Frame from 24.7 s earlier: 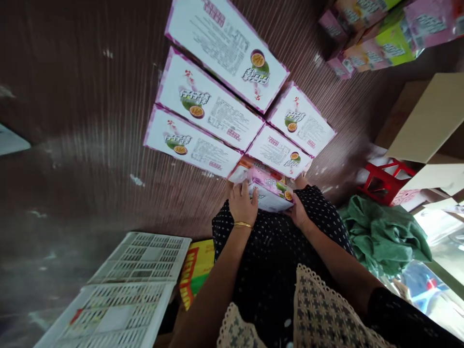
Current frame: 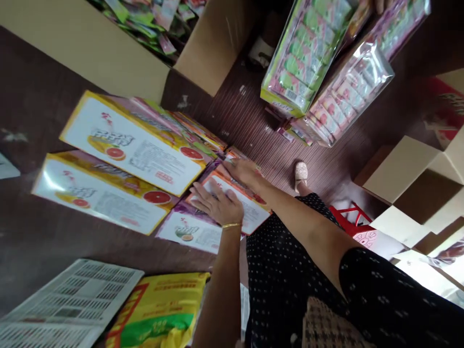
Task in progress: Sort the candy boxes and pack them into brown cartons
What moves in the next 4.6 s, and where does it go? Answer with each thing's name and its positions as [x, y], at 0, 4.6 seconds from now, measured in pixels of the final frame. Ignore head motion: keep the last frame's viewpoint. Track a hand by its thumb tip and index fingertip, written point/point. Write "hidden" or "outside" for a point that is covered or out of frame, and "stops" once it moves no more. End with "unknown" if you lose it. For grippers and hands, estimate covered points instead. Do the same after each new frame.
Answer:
orange and white candy box: [238, 198] [193, 238]
left hand: [229, 190]/[212, 179] [140, 258]/[157, 264]
right hand: [224, 160]/[228, 167] [140, 249]/[158, 238]

